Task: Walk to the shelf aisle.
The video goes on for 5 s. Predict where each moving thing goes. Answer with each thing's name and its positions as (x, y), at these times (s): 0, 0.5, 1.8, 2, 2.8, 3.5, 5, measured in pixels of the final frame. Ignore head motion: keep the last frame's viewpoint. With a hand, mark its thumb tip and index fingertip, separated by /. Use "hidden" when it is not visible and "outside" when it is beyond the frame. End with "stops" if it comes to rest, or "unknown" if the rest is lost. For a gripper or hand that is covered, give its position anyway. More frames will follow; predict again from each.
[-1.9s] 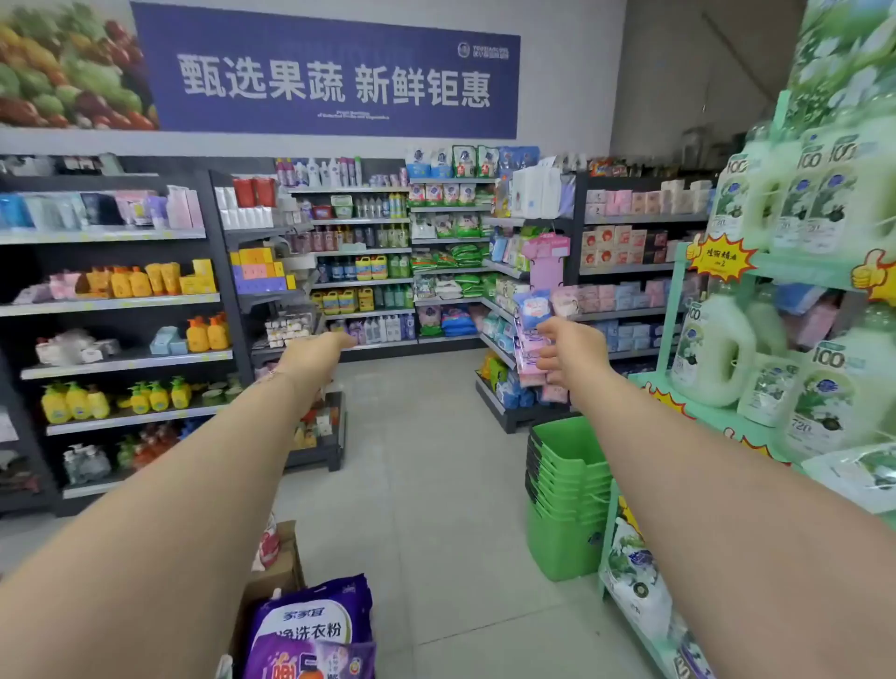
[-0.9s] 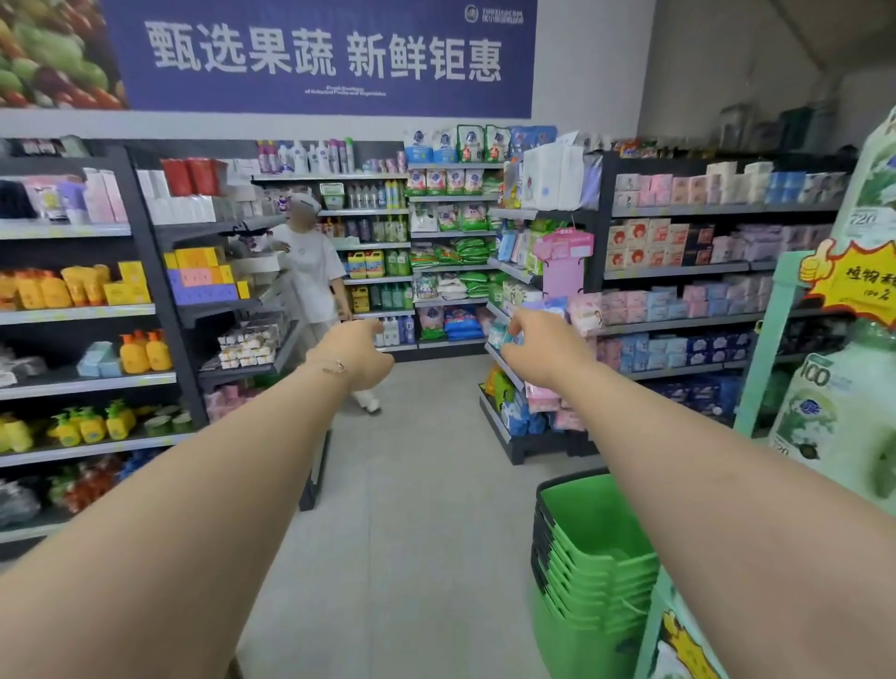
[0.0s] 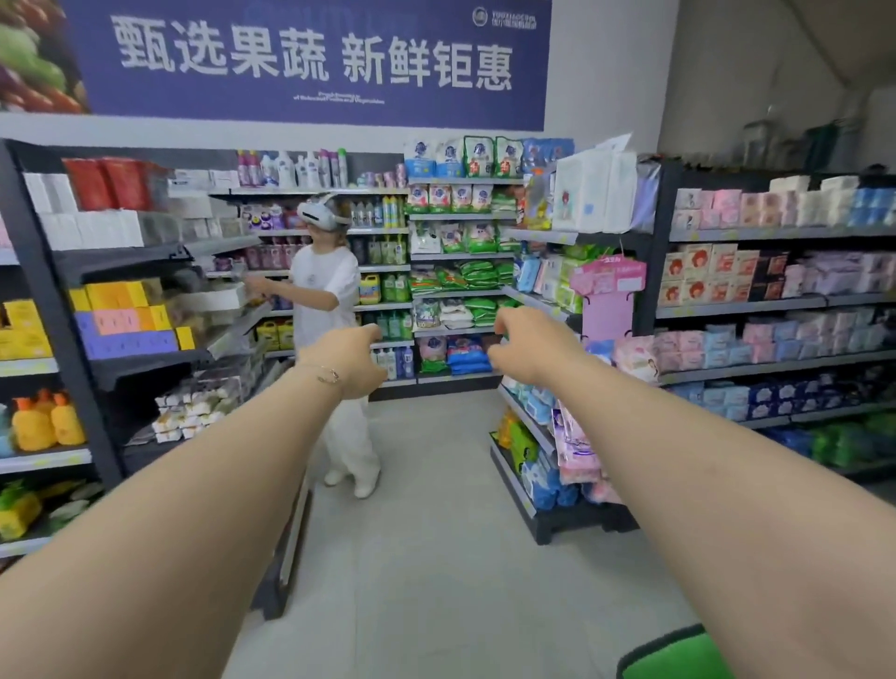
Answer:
left hand: (378, 362)/(381, 327) (409, 332)/(411, 311) (426, 267)/(428, 257) (426, 268)/(428, 259) (436, 262)/(437, 255) (447, 249)/(450, 242) (543, 244)/(549, 239)
right hand: (491, 345)/(499, 335) (489, 300)/(490, 294) (468, 261)/(470, 259) (464, 260)/(467, 258) (462, 251)/(464, 249) (473, 242)/(476, 240) (553, 239)/(558, 238)

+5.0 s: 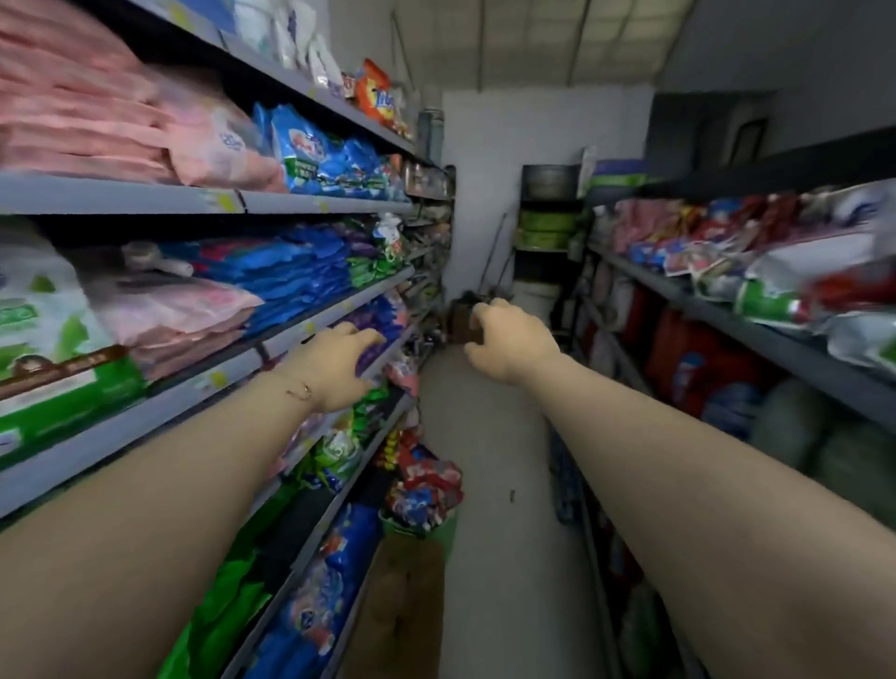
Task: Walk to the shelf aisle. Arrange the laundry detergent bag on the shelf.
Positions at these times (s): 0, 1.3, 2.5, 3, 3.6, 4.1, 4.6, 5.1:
left hand: (375, 374)/(383, 333) (645, 313)/(665, 288) (578, 270)/(591, 254) (594, 257)/(604, 242) (595, 258)/(602, 244) (575, 248)/(584, 237) (591, 251)/(602, 242) (618, 240)/(628, 231)
right hand: (465, 341)/(475, 325) (712, 302)/(728, 291) (612, 264)/(621, 256) (618, 247)/(625, 245) (617, 247)/(623, 242) (605, 233)/(610, 229) (614, 233)/(620, 229) (637, 228)/(642, 224)

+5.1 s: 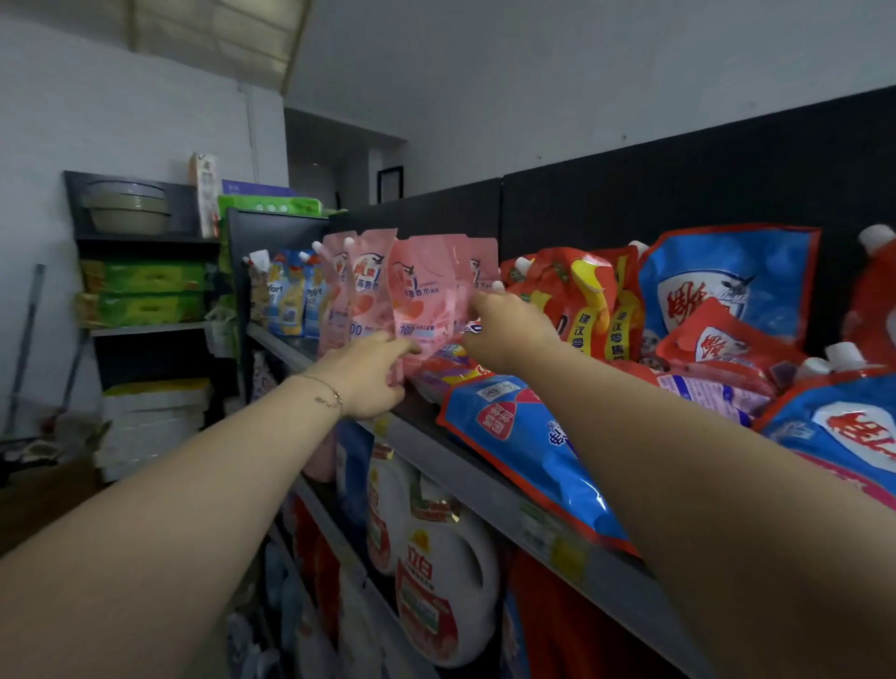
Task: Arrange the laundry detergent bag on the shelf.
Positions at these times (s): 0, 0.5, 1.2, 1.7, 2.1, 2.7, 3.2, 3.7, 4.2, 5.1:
red OMO detergent pouch: (451, 367) (451, 367) (462, 333) (425, 319) (433, 315) stops
red OMO detergent pouch: (567, 301) (567, 301) (567, 301) (567, 301) (567, 301) (551, 316) (552, 312) (535, 310) (527, 308) (527, 308)
red Diao detergent pouch: (700, 395) (700, 395) (700, 395) (700, 395) (700, 395) (700, 395) (700, 395) (700, 395) (700, 395) (663, 404)
left hand: (405, 383)/(424, 341) (446, 359)/(465, 324) (465, 330)/(480, 312) (473, 356)/(422, 315) (467, 375)/(419, 327) (505, 321)/(513, 308) (572, 373)/(555, 371) (582, 385)/(579, 348) (644, 403)/(638, 355) (641, 422)/(628, 355)
right hand: (465, 331)/(470, 314) (497, 313)/(502, 300) (537, 295)/(537, 293) (477, 235)/(481, 238) (484, 243)/(493, 253) (552, 249)/(557, 269) (572, 271)/(589, 275) (583, 269)/(594, 263) (737, 325)/(749, 327) (734, 341)/(762, 338)

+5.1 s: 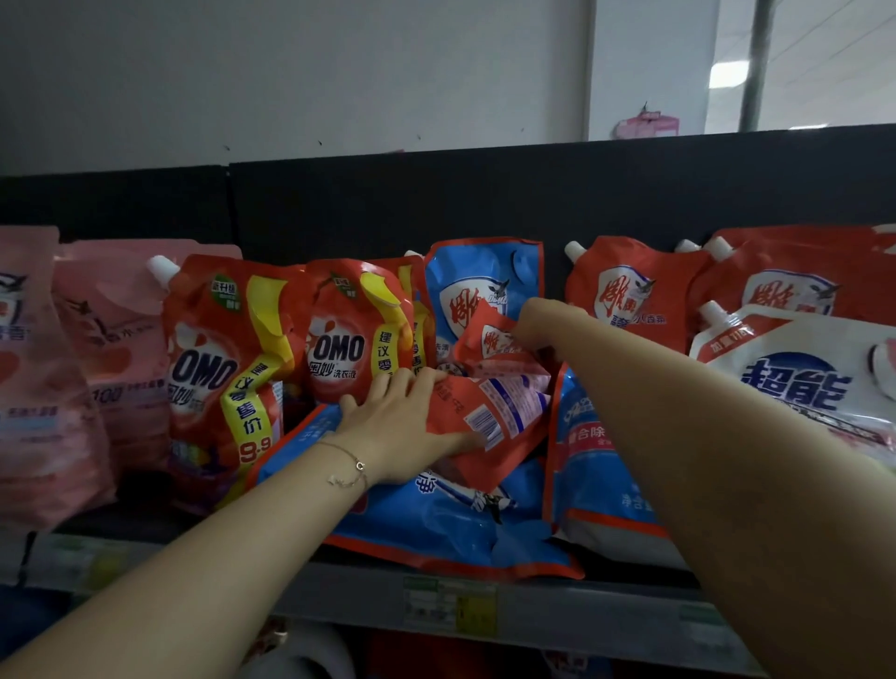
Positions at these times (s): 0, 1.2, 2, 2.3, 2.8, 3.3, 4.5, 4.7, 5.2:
red Diao detergent pouch: (493, 409) (463, 310) (460, 295) (458, 321) (480, 301) (488, 346) (492, 336) stops
blue Diao detergent pouch: (427, 511) (427, 511) (427, 511) (427, 511) (427, 511) (427, 511) (368, 484) (370, 485) (350, 484)
left hand: (488, 434)/(445, 367) (477, 362)/(384, 329) (433, 304)/(477, 338) (401, 314)/(442, 334) (436, 298)/(466, 313) (529, 420)/(440, 301) (543, 600)/(529, 510) (538, 583)/(536, 509) (497, 584)/(513, 507)
right hand: (511, 337)/(525, 331) (472, 168)/(474, 190) (432, 130)/(443, 148) (417, 187)/(442, 192) (471, 172)/(477, 157) (473, 241)/(482, 248) (449, 367)/(457, 365) (448, 391)/(458, 393) (474, 477)/(489, 479)

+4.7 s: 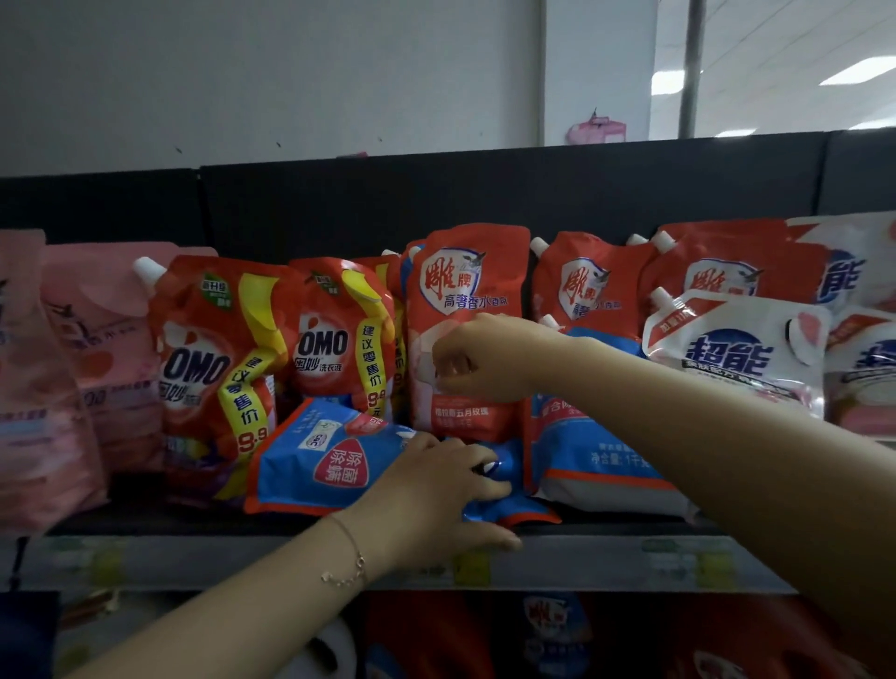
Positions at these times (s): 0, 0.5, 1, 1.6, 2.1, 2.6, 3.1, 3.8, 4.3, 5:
blue Diao detergent pouch: (367, 465) (349, 465) (420, 466) (395, 416) (402, 332) (388, 382) (392, 365) (391, 360) (391, 345) (393, 361)
blue Diao detergent pouch: (595, 441) (595, 441) (595, 441) (595, 441) (595, 441) (595, 441) (595, 441) (595, 441) (595, 441) (630, 420)
left hand: (523, 533)/(518, 475) (489, 535)/(497, 474) (471, 488)/(467, 448) (414, 340)/(426, 340) (363, 267)/(369, 275) (339, 324)/(366, 324) (414, 375)/(401, 352) (439, 440)/(313, 365) (447, 407)/(414, 376) (599, 397)/(554, 425)
right hand: (435, 375)/(443, 376) (463, 449)/(475, 451) (510, 474)/(515, 472) (532, 414)/(537, 432) (440, 390)/(463, 356) (338, 465)/(401, 365) (415, 447)/(397, 382) (449, 253)/(461, 293) (471, 381)/(493, 399) (643, 411)/(641, 406)

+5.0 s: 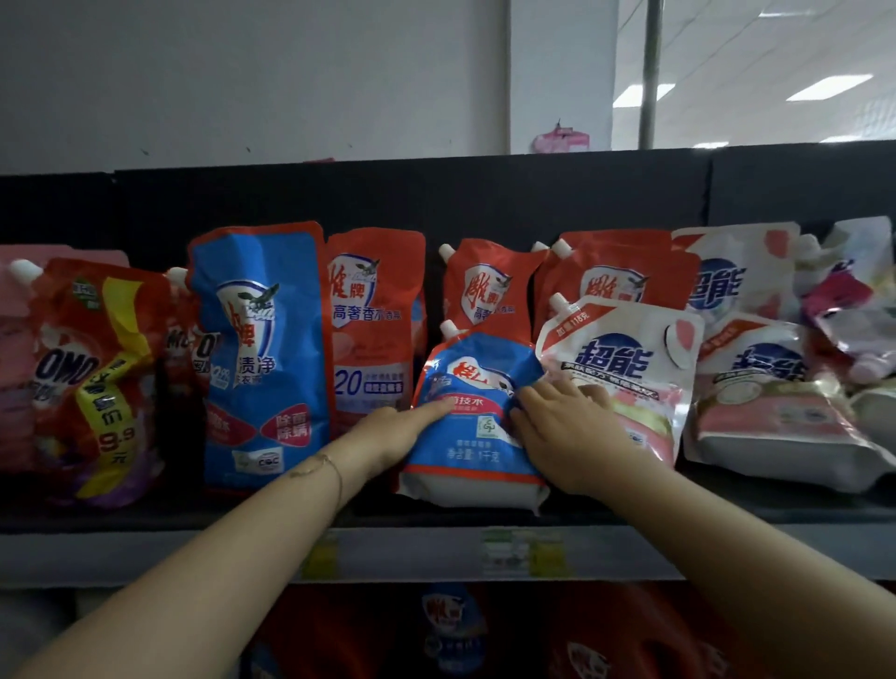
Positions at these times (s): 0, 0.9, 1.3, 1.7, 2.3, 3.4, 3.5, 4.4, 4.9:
blue Diao detergent pouch: (473, 417) (492, 419) (486, 385) (522, 325) (445, 362) stops
white and pink detergent pouch: (623, 378) (623, 378) (623, 378) (623, 378) (623, 378) (616, 393) (619, 391) (588, 350) (606, 350)
left hand: (463, 397)/(439, 425) (472, 389)/(459, 409) (447, 376)/(447, 384) (481, 351)/(462, 350) (439, 360)/(403, 337) (606, 379)/(569, 376) (608, 377)/(560, 384) (591, 351)/(559, 328) (560, 368)/(530, 346)
right hand: (506, 409)/(514, 405) (488, 417)/(507, 409) (466, 431)/(507, 353) (496, 389)/(539, 324) (438, 383)/(478, 341) (628, 381)/(639, 364) (639, 390)/(653, 387) (609, 423)/(634, 329) (635, 445)/(640, 403)

